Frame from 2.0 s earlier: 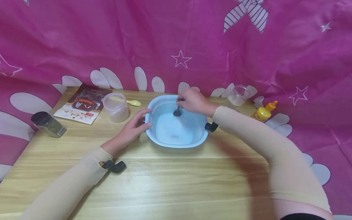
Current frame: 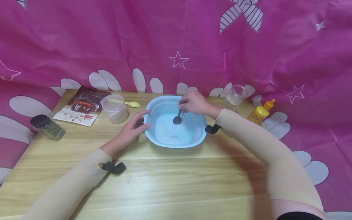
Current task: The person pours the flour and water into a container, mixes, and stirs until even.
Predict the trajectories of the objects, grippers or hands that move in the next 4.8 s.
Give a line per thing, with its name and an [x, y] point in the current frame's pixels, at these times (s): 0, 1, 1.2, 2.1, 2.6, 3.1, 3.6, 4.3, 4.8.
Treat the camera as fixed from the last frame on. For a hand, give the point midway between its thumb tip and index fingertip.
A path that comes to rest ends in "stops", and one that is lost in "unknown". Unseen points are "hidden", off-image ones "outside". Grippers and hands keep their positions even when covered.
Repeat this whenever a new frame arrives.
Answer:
small black spoon: [179, 116] [184, 124] [177, 134] [166, 127] [172, 130] [172, 125] [173, 115] [173, 115] [176, 114]
right hand: [175, 108] [178, 115] [171, 123] [163, 116] [166, 119] [166, 114] [168, 106] [167, 106] [170, 105]

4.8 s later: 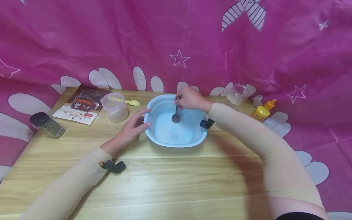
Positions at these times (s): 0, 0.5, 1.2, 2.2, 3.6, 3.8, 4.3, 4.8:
small black spoon: [177, 114] [173, 114] [171, 120] [182, 115] [176, 109] [184, 115] [165, 128] [177, 111]
right hand: [170, 104] [169, 104] [168, 110] [177, 108] [170, 103] [175, 109] [162, 118] [173, 104]

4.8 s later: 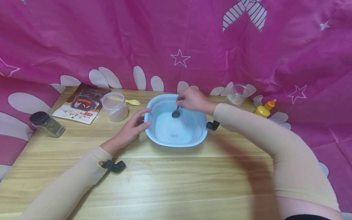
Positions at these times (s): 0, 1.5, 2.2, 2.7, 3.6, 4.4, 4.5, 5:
small black spoon: [177, 111] [172, 131] [170, 115] [181, 122] [179, 113] [174, 113] [169, 115] [182, 123]
right hand: [173, 104] [168, 121] [167, 108] [176, 112] [174, 105] [170, 105] [166, 108] [176, 112]

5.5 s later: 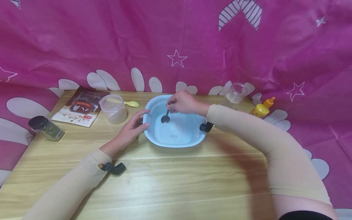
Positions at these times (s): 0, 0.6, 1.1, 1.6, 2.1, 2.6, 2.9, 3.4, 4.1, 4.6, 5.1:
small black spoon: [167, 116] [178, 115] [176, 124] [166, 114] [181, 127] [173, 111] [164, 127] [185, 115] [175, 128] [172, 124] [170, 120]
right hand: [163, 109] [173, 107] [170, 112] [164, 107] [175, 115] [168, 104] [162, 119] [178, 107] [170, 116] [168, 114] [167, 111]

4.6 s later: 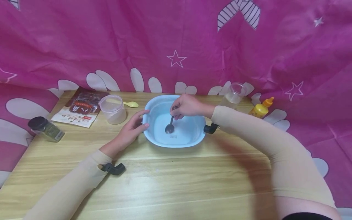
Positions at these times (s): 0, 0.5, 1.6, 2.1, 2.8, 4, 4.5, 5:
small black spoon: [171, 124] [170, 121] [179, 130] [176, 111] [181, 128] [179, 119] [175, 123] [170, 125]
right hand: [168, 114] [167, 112] [173, 119] [169, 105] [174, 118] [172, 109] [170, 112] [166, 114]

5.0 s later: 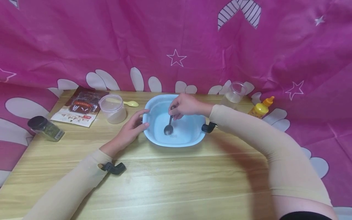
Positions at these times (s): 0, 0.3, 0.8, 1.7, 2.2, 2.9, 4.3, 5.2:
small black spoon: [170, 125] [181, 118] [163, 118] [187, 120] [176, 110] [166, 133] [164, 125] [166, 113]
right hand: [166, 114] [175, 107] [160, 110] [180, 110] [170, 103] [162, 124] [161, 118] [163, 107]

